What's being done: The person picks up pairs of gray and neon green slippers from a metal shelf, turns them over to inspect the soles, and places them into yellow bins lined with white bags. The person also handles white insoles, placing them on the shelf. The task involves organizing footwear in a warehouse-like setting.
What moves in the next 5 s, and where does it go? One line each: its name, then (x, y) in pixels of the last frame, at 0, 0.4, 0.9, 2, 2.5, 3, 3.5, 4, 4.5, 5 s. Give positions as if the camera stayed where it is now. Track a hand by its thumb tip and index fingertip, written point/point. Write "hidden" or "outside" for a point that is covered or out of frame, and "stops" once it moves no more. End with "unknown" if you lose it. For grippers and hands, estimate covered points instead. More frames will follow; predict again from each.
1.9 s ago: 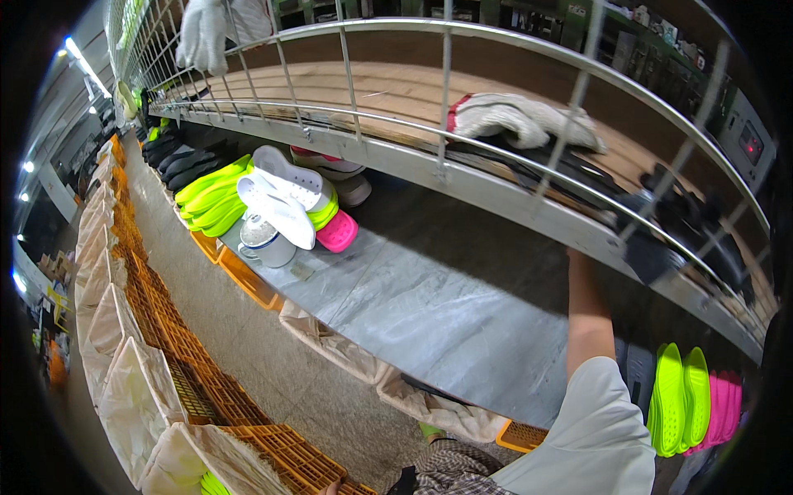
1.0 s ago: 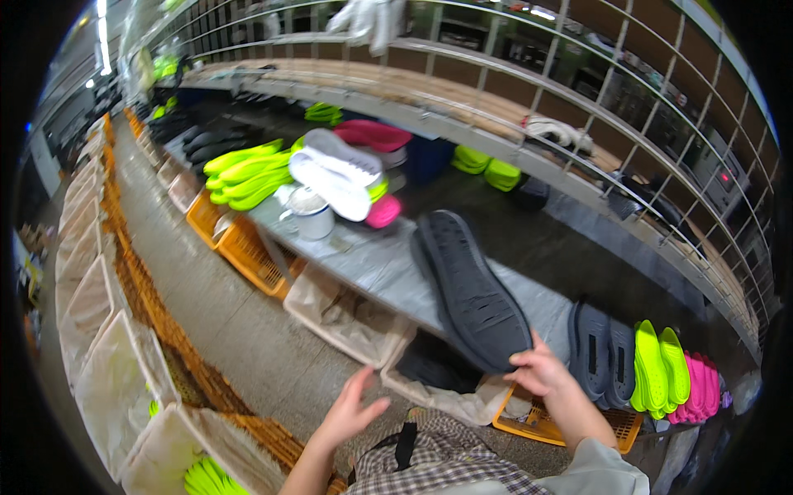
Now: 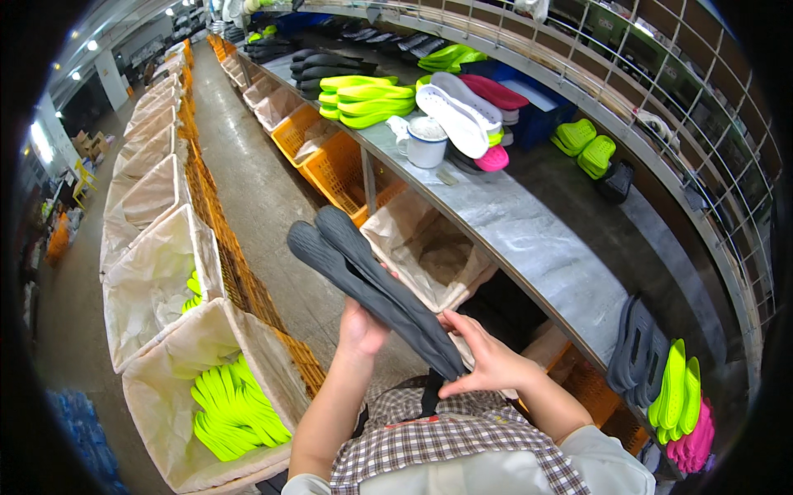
pair of dark gray slipper soles: (375, 291) (396, 280) (416, 293) (416, 299) (421, 298) (565, 294) (601, 292) stops
pair of dark gray slipper soles: (616, 181) (616, 181) (616, 181) (616, 181) (616, 181) (616, 181) (616, 181) (623, 193) (630, 206) (437, 255)
left hand: (352, 280)/(379, 266) (391, 296)/(369, 267) (415, 313)/(404, 279) (410, 318)/(411, 289) (415, 323)/(407, 284) (478, 336)/(474, 298) (467, 340)/(469, 330) (456, 329)/(452, 324) (465, 314)/(460, 309) (415, 257)/(410, 246)
right hand: (445, 397)/(446, 309) (424, 348)/(428, 283) (432, 350)/(433, 296) (454, 341)/(437, 308) (458, 357)/(449, 310) (564, 326)/(567, 296) (610, 295)/(618, 291) (617, 198)/(615, 199) (638, 218)/(634, 218) (490, 342)/(487, 288)

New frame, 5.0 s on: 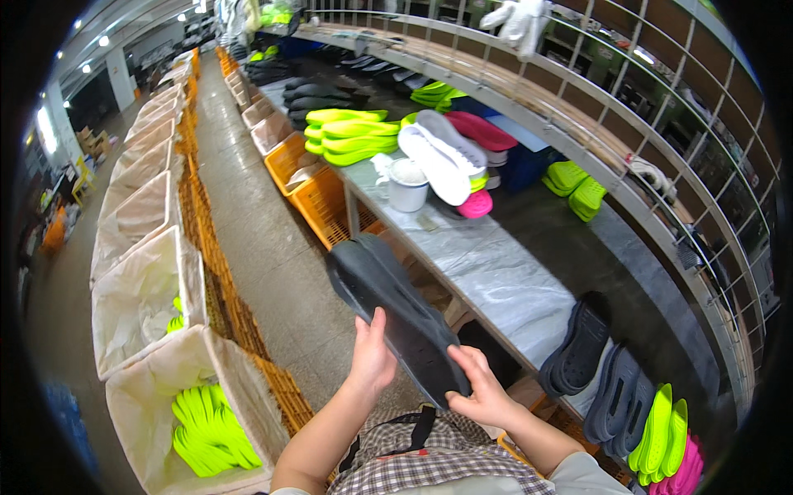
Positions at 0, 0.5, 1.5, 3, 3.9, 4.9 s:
pair of dark gray slipper soles: (396, 318) (344, 359) (345, 342) (382, 360) (513, 329) (551, 325)
left hand: (382, 311)/(381, 297) (329, 336)/(358, 330) (351, 351)/(324, 319) (368, 365)/(375, 342) (498, 327)/(483, 307) (136, 420)/(171, 428)
right hand: (454, 400)/(453, 348) (392, 446)/(397, 350) (375, 387)/(373, 332) (413, 407)/(403, 374) (489, 401)/(500, 379) (522, 380)/(512, 373)

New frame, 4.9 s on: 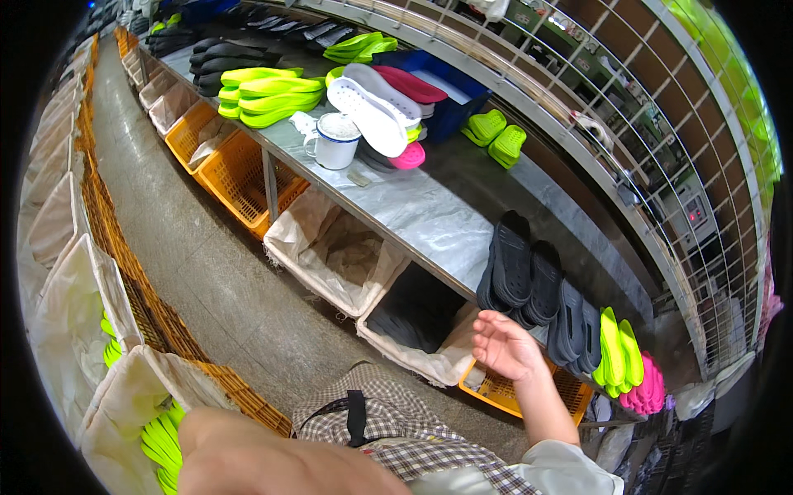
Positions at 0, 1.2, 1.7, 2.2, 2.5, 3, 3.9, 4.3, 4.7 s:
neon green slipper sole: (506, 151) hidden (461, 169) (382, 171) (277, 181) (164, 191) (155, 207) (161, 219) (159, 202)
neon green slipper sole: (509, 140) hidden (475, 159) (409, 158) (314, 164) (183, 163) (173, 179) (183, 195) (180, 177)
right hand: (496, 318)/(484, 313) (513, 175)/(511, 178) (523, 224)/(512, 222) unknown

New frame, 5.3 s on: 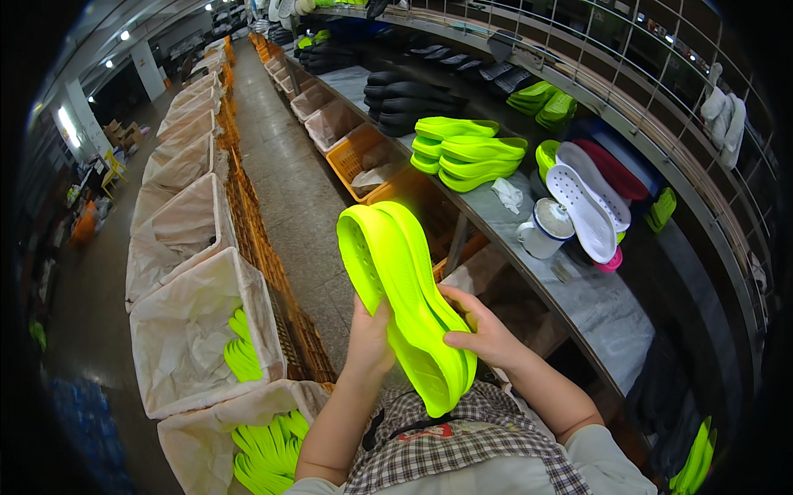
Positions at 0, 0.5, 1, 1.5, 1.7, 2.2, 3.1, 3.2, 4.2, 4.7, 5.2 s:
neon green slipper sole: (392, 314) (402, 321) (403, 331) (408, 305) (414, 305) (448, 295) (493, 298) (498, 299) (482, 311) (463, 320) (458, 338)
neon green slipper sole: (428, 293) (434, 295) (435, 313) (453, 295) (459, 296) (515, 305) (631, 329) stops
left hand: (389, 293)/(386, 271) (402, 301)/(397, 275) (416, 315)/(427, 298) (424, 323)/(422, 300) (431, 325)/(427, 300) (449, 331)/(434, 294) (480, 349)/(467, 296) (485, 353)/(471, 297) (496, 385)/(459, 307) (472, 372)/(437, 317) (450, 371)/(437, 338)
right hand: (442, 339)/(438, 288) (435, 365)/(444, 290) (453, 319)/(451, 290) (485, 337)/(475, 311) (486, 346)/(481, 314) (532, 361)/(544, 315) (629, 360)/(636, 343) (629, 358)/(637, 343) (497, 348)/(482, 321) (505, 342)/(480, 322) (506, 340)/(480, 320)

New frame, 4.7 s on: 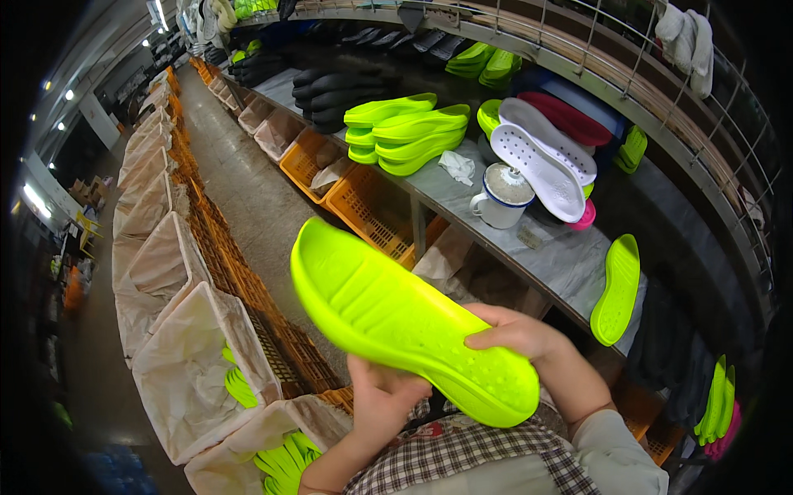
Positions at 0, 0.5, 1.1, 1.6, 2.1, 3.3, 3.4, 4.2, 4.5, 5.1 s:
neon green slipper sole: (413, 324) (412, 343) (384, 326) (402, 320) (418, 320) (423, 320) (422, 320) (338, 328) (339, 330) (394, 333)
left hand: (430, 379)/(383, 326) (410, 380)/(390, 346) (392, 365)/(354, 315) (404, 364)/(374, 312) (411, 358)/(393, 312) (410, 353)/(402, 311) (409, 353)/(402, 310) (347, 350)/(338, 315) (347, 350)/(341, 318) (357, 328)/(392, 319)
right hand: (464, 341)/(436, 319) (464, 338)/(435, 318) (422, 346)/(402, 326) (441, 338)/(435, 329) (437, 345)/(432, 343) (436, 345)/(435, 344) (437, 345)/(436, 344) (461, 356)/(461, 332) (461, 354)/(462, 330) (444, 370)/(439, 353)

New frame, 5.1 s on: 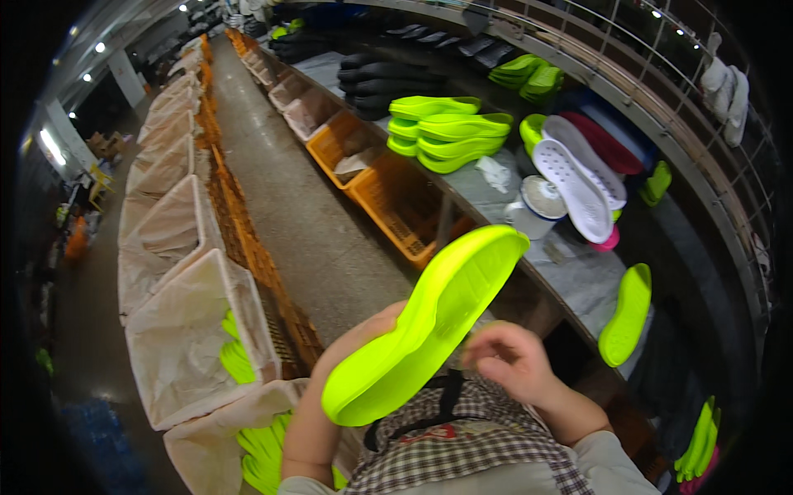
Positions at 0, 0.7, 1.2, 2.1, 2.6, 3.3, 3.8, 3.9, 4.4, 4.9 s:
neon green slipper sole: (425, 324) (473, 355) (472, 356) (411, 313) (401, 312) (414, 324) (411, 333) (407, 330) (364, 302) (377, 302)
thin reddish-brown pen: hidden hidden hidden hidden hidden (467, 335) (448, 298) (455, 314) hidden hidden
left hand: (391, 314)/(423, 310) (463, 340)/(492, 344) (463, 338)/(491, 344) (379, 313)/(403, 313) (375, 310)/(401, 312) (401, 333)/(417, 321) (390, 333)/(416, 324) (381, 332)/(407, 322) (350, 323)/(376, 311) (353, 310)/(382, 300)
right hand: (474, 366)/(471, 349) (483, 375)/(465, 369) (483, 374)/(464, 372) (425, 399)/(426, 399) (417, 385)/(416, 382) (490, 347)/(490, 339) (475, 308)/(481, 305) (483, 322)/(484, 313) (446, 392)/(443, 388) (518, 296)/(523, 292)

